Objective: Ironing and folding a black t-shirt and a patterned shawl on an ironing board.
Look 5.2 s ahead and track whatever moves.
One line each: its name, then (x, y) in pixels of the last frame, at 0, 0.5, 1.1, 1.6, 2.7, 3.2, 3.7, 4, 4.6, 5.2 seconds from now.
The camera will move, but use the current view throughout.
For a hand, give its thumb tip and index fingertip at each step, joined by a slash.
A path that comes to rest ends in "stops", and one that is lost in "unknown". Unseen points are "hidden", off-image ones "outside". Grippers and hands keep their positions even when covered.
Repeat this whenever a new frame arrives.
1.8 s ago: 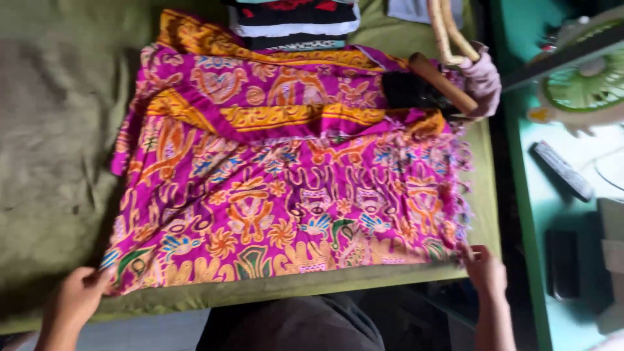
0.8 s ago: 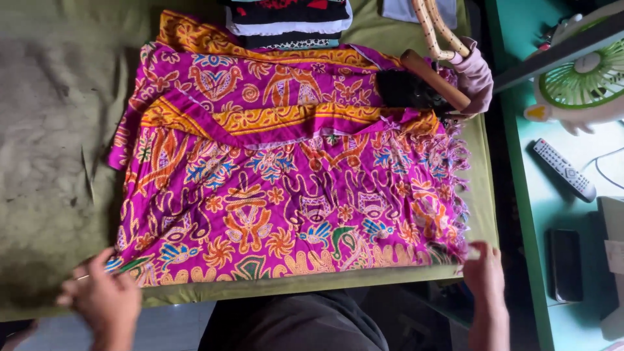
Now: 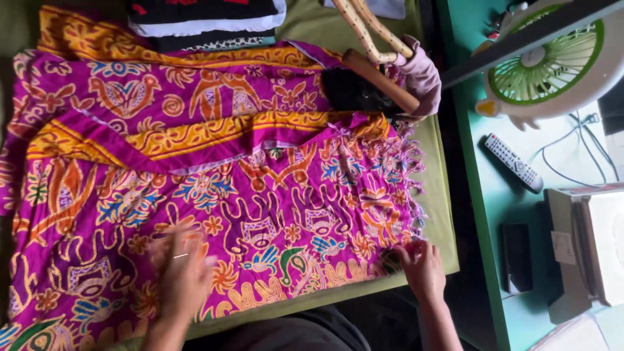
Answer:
magenta patterned shawl: (210, 180) (209, 180) (244, 173) (244, 173) (248, 177) (226, 176) stops
black iron with wooden handle: (371, 90) (371, 90) (365, 88) (411, 141) (90, 263) (79, 329) (227, 202) (285, 288) (367, 206) (388, 181)
left hand: (207, 257)/(202, 245) (325, 305)/(342, 266) (82, 311)/(38, 303) (28, 258)/(12, 262) (10, 347)/outside outside outside (51, 317)/(0, 302) (62, 309)/(4, 293) (63, 306)/(5, 291)
right hand: (400, 246)/(417, 243) (378, 261)/(388, 232) (388, 95)/(377, 63) (384, 144)/(385, 131) (79, 281)/(37, 267) outside/(26, 342) (216, 217)/(209, 199) (296, 297)/(281, 279) (382, 210)/(379, 194) (401, 179)/(407, 182)

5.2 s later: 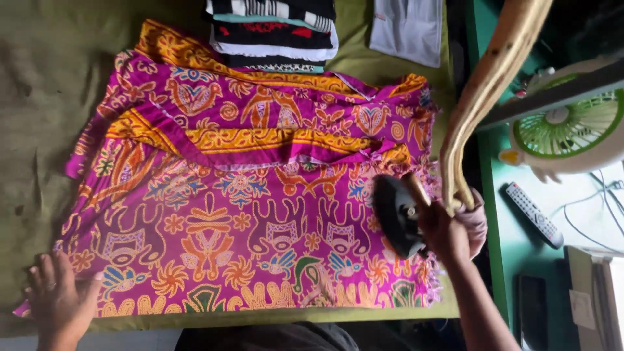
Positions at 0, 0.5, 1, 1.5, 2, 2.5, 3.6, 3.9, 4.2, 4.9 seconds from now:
magenta patterned shawl: (253, 185) (253, 185) (253, 185) (264, 174) (264, 195) (264, 200) (265, 196) (258, 190) (266, 189) (266, 181)
black iron with wooden handle: (409, 214) (406, 104) (411, 103) stops
left hand: (99, 274)/(56, 250) (80, 265)/(55, 245) (150, 139)/(174, 110) (76, 107)/(73, 99) (19, 296)/(46, 272) (17, 344)/(47, 325) (50, 280)/(51, 275) (83, 250)/(71, 246) (88, 220)/(71, 224) (41, 230)/(43, 222)
right hand: (424, 213)/(429, 216) (415, 96)/(419, 80) (388, 155)/(380, 136) (430, 148)/(423, 142) (431, 283)/(423, 276) (429, 342)/(420, 329) (424, 287)/(422, 261) (401, 278)/(394, 256) (381, 266)/(389, 239) (409, 229)/(418, 207)

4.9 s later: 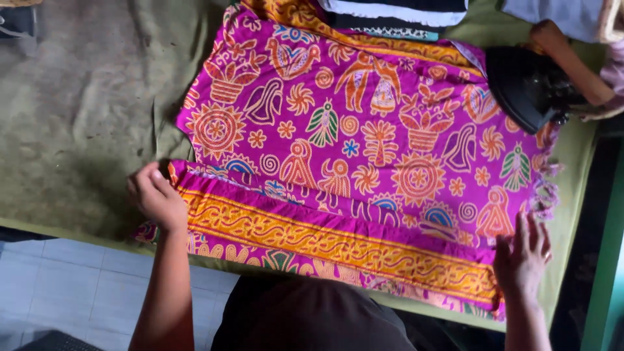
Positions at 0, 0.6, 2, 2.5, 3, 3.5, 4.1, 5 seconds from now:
magenta patterned shawl: (356, 161) (352, 155) (349, 158) (349, 158) (349, 158) (349, 158) (349, 158) (366, 118)
black iron with wooden handle: (536, 83) (536, 80) (216, 198) (232, 207) (405, 252) (459, 251) (491, 120) (483, 11)
left hand: (155, 173)/(156, 166) (184, 179)/(179, 175) (122, 187)/(110, 183) (110, 205)/(118, 192) (202, 195)/(194, 170) (291, 176)/(286, 173) (290, 160)/(289, 155) (248, 9)/outside
right hand: (500, 236)/(518, 213) (563, 68)/(585, 20) (185, 216)/(174, 184) (204, 225)/(198, 193) (406, 267)/(421, 247) (482, 265)/(487, 240) (519, 110)/(534, 96) (509, 37)/(494, 31)

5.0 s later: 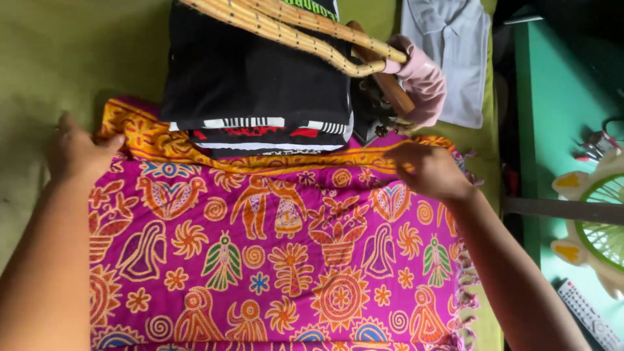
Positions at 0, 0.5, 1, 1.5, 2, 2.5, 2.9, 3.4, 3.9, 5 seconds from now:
magenta patterned shawl: (273, 249) (256, 265) (252, 348) outside outside outside outside outside outside outside
left hand: (116, 136)/(67, 117) (6, 130)/(3, 134) outside outside outside outside outside outside outside/(31, 329) (59, 341)/(62, 339)
right hand: (400, 157)/(385, 152) (458, 189)/(459, 181) (507, 305)/(497, 300) outside outside outside outside outside outside outside

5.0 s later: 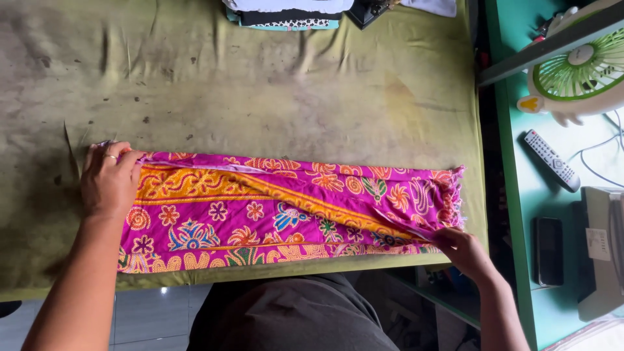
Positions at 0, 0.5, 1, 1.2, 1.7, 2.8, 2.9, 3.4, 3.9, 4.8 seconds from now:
magenta patterned shawl: (288, 210) (289, 214) (290, 215) (283, 208) (283, 208) (291, 207) (293, 212) (299, 223) (305, 204) (291, 218)
black iron with wooden handle: (372, 11) (372, 11) (372, 11) (372, 11) (372, 11) (391, 98) (388, 113) (259, 186) (152, 179) (281, 186)
left hand: (138, 157)/(141, 154) (103, 266)/(115, 264) (161, 151)/(161, 141) (194, 154)/(190, 138) (176, 164)/(154, 141) (116, 218)/(107, 216) (117, 212)/(106, 213) (117, 209)/(107, 211) (116, 210)/(100, 212) (120, 262)/(110, 274)
right hand: (435, 243)/(432, 234) (453, 281)/(450, 271) (422, 180)/(422, 165) (419, 173)/(428, 152) (403, 113)/(412, 84) (397, 95)/(407, 84) (384, 110)/(394, 95) (262, 193)/(246, 159) (142, 185)/(133, 156) (283, 187)/(289, 172)

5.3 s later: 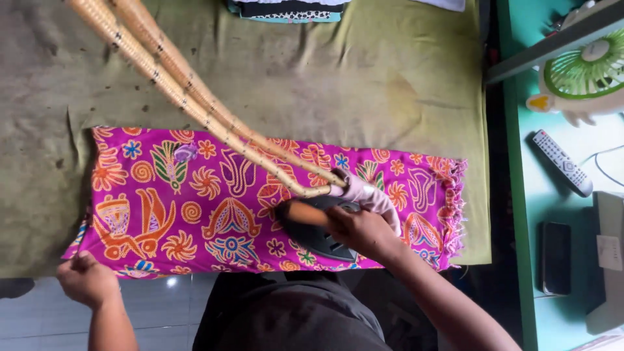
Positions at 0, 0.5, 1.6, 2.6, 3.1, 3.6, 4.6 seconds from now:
magenta patterned shawl: (273, 200) (275, 204) (286, 203) (283, 229) (287, 198) (289, 197) (274, 203)
black iron with wooden handle: (327, 226) (415, 161) (393, 85) stops
left hand: (80, 253)/(79, 258) (83, 251)/(79, 258) (86, 278)/(81, 273) (99, 325)/(113, 328) (72, 185)/(96, 179) (78, 139)/(95, 142) (135, 214)/(139, 205)
right hand: (335, 229)/(333, 214) (430, 151)/(435, 148) (411, 179)/(412, 159) (441, 311)/(438, 301) (477, 207)/(484, 195) (456, 174)/(464, 153) (431, 225)/(426, 210)

